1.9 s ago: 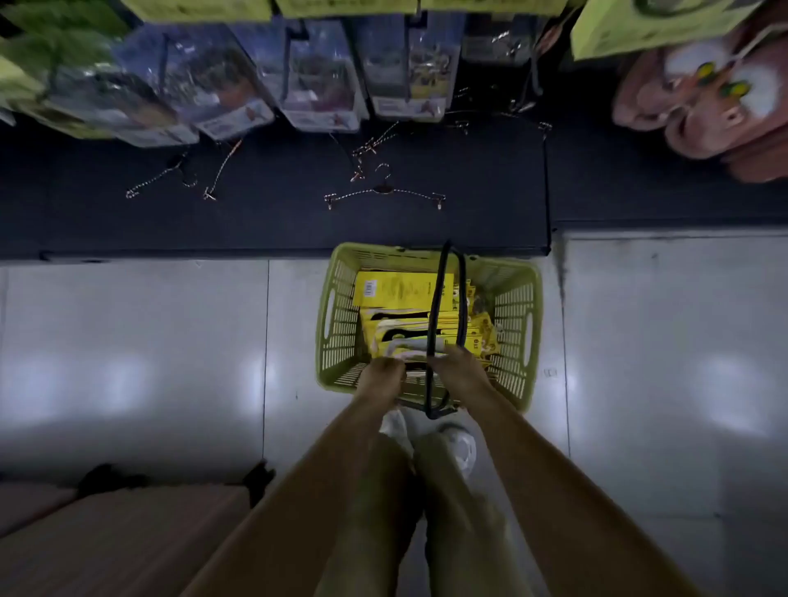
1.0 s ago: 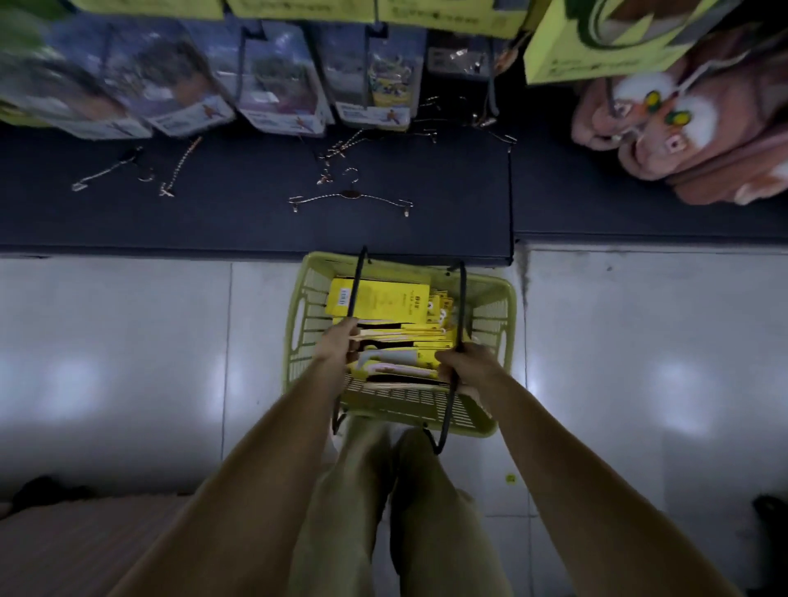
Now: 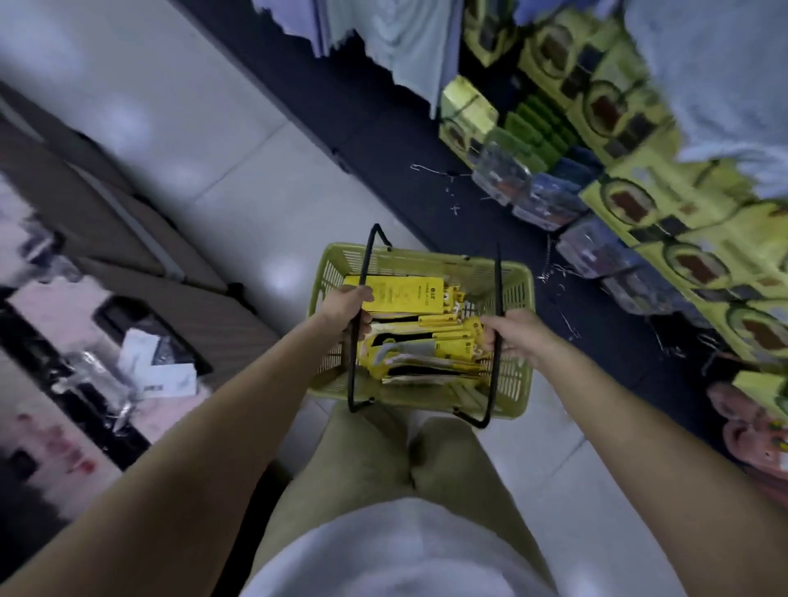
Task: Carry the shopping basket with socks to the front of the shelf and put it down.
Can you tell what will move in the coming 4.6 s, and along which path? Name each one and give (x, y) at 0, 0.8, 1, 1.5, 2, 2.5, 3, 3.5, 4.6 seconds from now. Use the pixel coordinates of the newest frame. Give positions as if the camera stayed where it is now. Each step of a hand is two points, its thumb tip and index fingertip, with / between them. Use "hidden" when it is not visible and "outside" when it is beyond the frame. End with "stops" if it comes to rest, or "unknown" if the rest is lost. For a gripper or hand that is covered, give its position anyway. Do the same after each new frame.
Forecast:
green shopping basket: (420, 329) (230, 98) (168, 56) outside outside outside outside outside outside
left hand: (364, 289)/(365, 299) (122, 47)/(135, 57) outside/(59, 0) outside outside outside outside outside outside
right hand: (476, 312)/(479, 324) (235, 7)/(236, 14) outside outside outside outside outside outside outside

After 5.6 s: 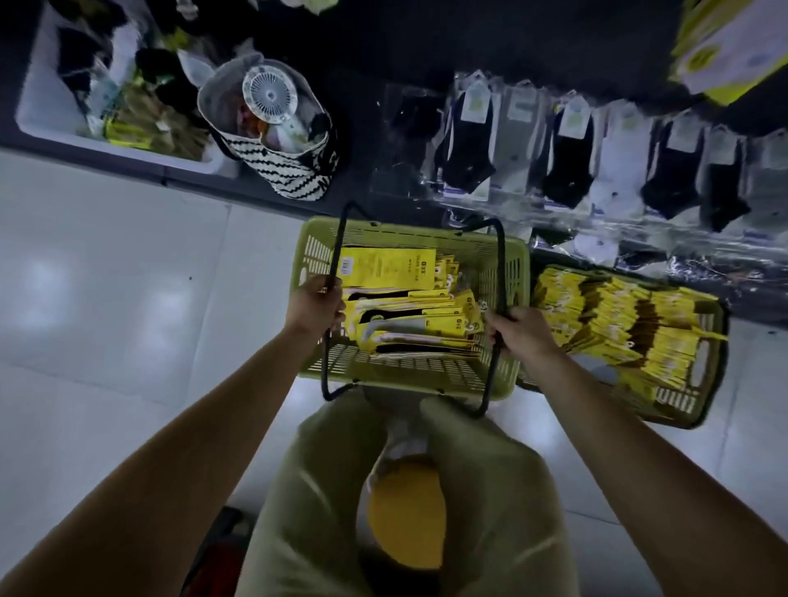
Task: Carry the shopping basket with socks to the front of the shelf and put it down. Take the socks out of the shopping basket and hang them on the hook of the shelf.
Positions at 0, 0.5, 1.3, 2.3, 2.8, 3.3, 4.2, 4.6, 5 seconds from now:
beige socks on yellow card: hidden hidden (428, 368) (433, 344) (419, 297) (361, 301) (360, 299) (350, 264) (331, 155)
black socks on yellow card: hidden hidden hidden hidden hidden (377, 232) (388, 189) (388, 151) (358, 15)
lavender socks on yellow card: hidden hidden hidden hidden hidden (343, 275) (357, 219) (341, 166) (262, 50)
left hand: (337, 285)/(343, 283) (342, 283)/(348, 289) (363, 333)/(352, 315) (409, 333)/(419, 322) (400, 291)/(401, 283) (371, 262)/(378, 240) (385, 229)/(381, 220) (370, 176)/(369, 163) (298, 39)/(296, 17)
right hand: (484, 315)/(485, 327) (475, 308)/(475, 315) (499, 334)/(504, 327) (484, 313)/(486, 311) (432, 291)/(444, 284) (384, 252)/(396, 236) (414, 212)/(411, 215) (420, 122)/(409, 133) outside

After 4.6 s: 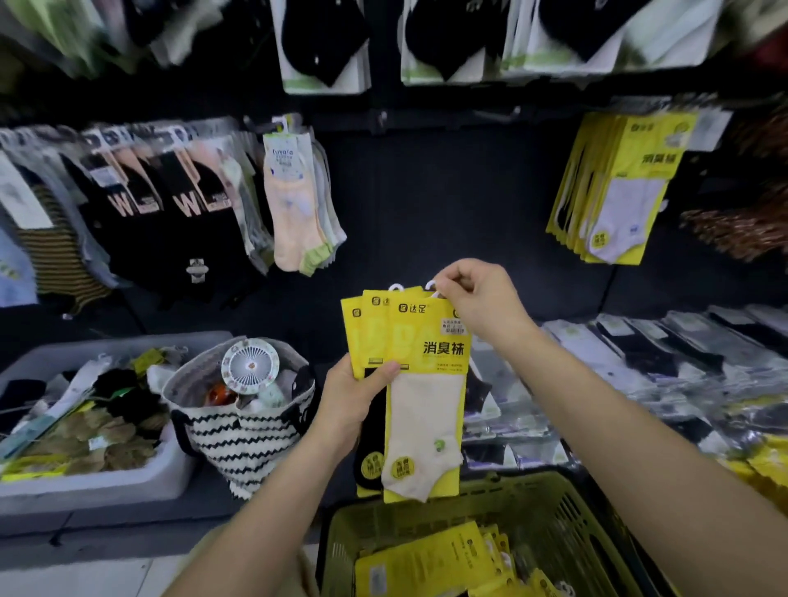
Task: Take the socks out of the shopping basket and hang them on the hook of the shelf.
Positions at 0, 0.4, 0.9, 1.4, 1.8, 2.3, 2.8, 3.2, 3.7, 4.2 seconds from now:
beige socks on yellow card: (426, 400) (394, 221) (361, 182) (344, 146) (344, 146) (344, 146) (344, 146) (344, 146) hidden hidden
black socks on yellow card: (377, 394) (333, 279) (332, 277) (372, 297) (379, 261) (397, 231) (399, 279) stops
lavender socks on yellow card: (355, 357) (274, 239) (261, 224) (318, 247) (317, 255) (292, 256) (346, 246) (371, 275) (486, 520) outside
left hand: (390, 358)/(386, 345) (315, 236)/(313, 224) (316, 229)/(314, 217) (369, 253)/(367, 240) (326, 226)/(336, 213) (290, 227)/(297, 225) (356, 224)/(365, 219) (390, 263)/(390, 263) (490, 479)/(484, 485) (502, 588)/(494, 589)
right hand: (438, 272)/(431, 280) (414, 127)/(403, 136) (398, 120)/(382, 118) (382, 175)/(377, 180) (397, 123)/(391, 133) (390, 116)/(384, 125) (395, 151)/(392, 157) (403, 211)/(402, 217) (528, 475)/(526, 466) (613, 575)/(606, 579)

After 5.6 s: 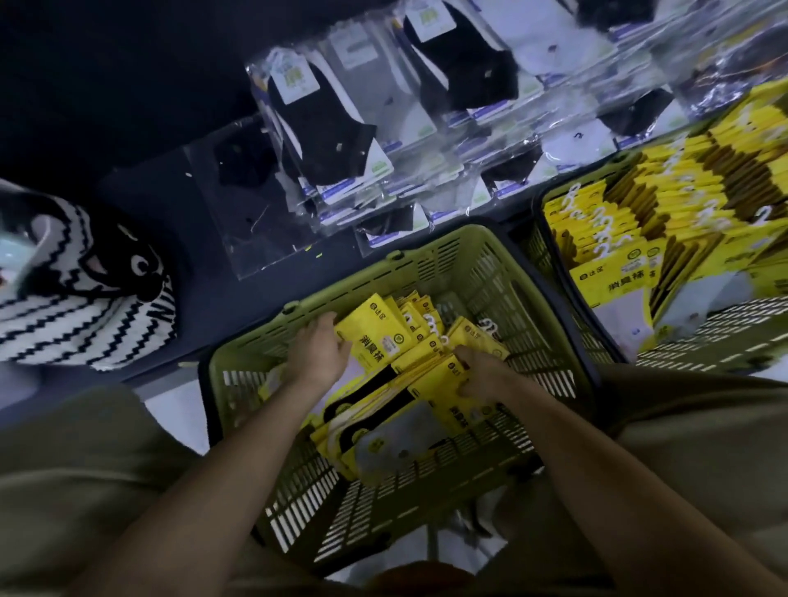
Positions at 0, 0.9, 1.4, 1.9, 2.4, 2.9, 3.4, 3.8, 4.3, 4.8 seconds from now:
lavender socks on yellow card: (345, 359) (298, 408) (252, 456) hidden hidden hidden hidden hidden hidden hidden
gray socks on yellow card: (419, 418) (350, 369) (248, 304) outside hidden hidden hidden hidden hidden hidden
black socks on yellow card: hidden (299, 358) (166, 322) outside hidden hidden hidden hidden hidden hidden
left hand: (348, 338)/(330, 315) (336, 365)/(324, 338) (135, 240)/(168, 225) unknown
right hand: (454, 396)/(448, 356) (374, 314)/(392, 291) (227, 135)/(234, 128) unknown

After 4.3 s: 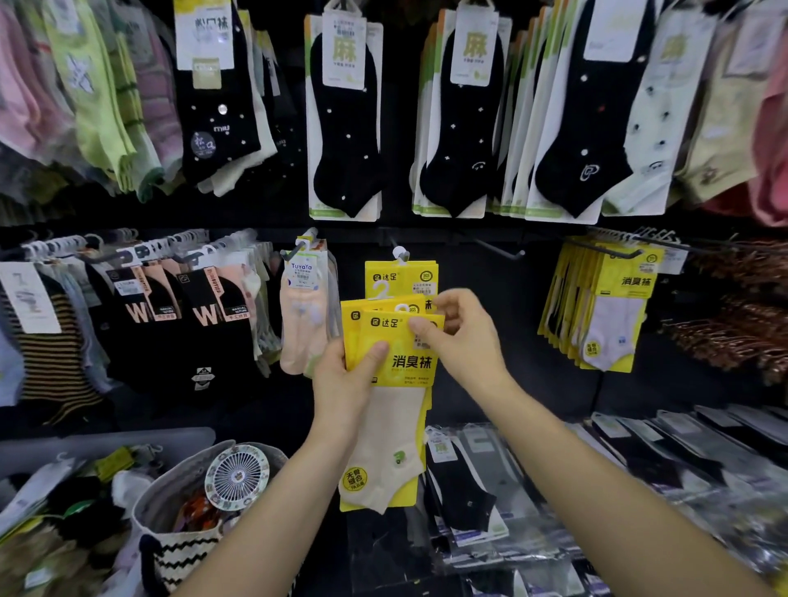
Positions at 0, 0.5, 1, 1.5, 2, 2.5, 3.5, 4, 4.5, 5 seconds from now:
beige socks on yellow card: (388, 409) (389, 399) (392, 356) (406, 340) hidden hidden hidden hidden hidden hidden
white socks on yellow card: (369, 306) (358, 341) (320, 389) (358, 394) (412, 357) (401, 341) hidden hidden hidden hidden
left hand: (380, 342)/(377, 335) (382, 336)/(379, 332) (301, 342)/(308, 350) (345, 338)/(354, 346) (378, 356)/(372, 338) (374, 407)/(365, 386) outside outside outside outside
right hand: (409, 317)/(426, 308) (419, 297)/(420, 306) (418, 246)/(411, 254) (409, 285)/(409, 290) (432, 283)/(426, 296) (433, 298)/(437, 303) outside outside outside outside

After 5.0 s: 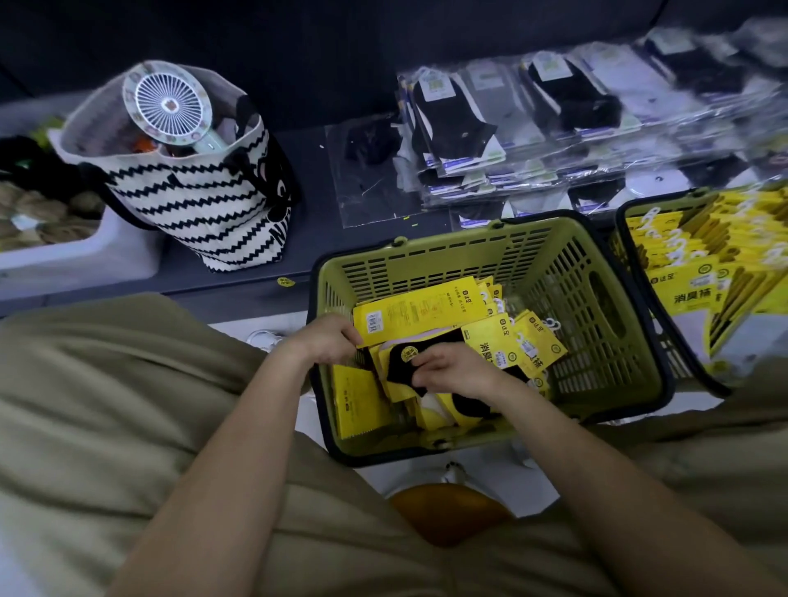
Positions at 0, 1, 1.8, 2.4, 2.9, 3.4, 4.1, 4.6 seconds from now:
black socks on yellow card: (443, 353) (441, 363) (449, 375) (439, 387) (445, 332) (444, 321) (455, 116) outside
bunch of yellow sock packs: hidden (456, 319) (452, 326) (453, 337) (451, 296) (446, 289) (411, 58) outside
left hand: (352, 350)/(362, 346) (429, 302)/(430, 290) (450, 335)/(454, 332) (464, 355)/(441, 313) (448, 303)/(436, 275) (440, 311)/(423, 285) (449, 31)/outside outside
right hand: (415, 383)/(412, 366) (502, 336)/(506, 337) (510, 338)/(508, 325) (492, 357)/(508, 340) (476, 286)/(478, 275) (460, 304)/(476, 269) outside outside

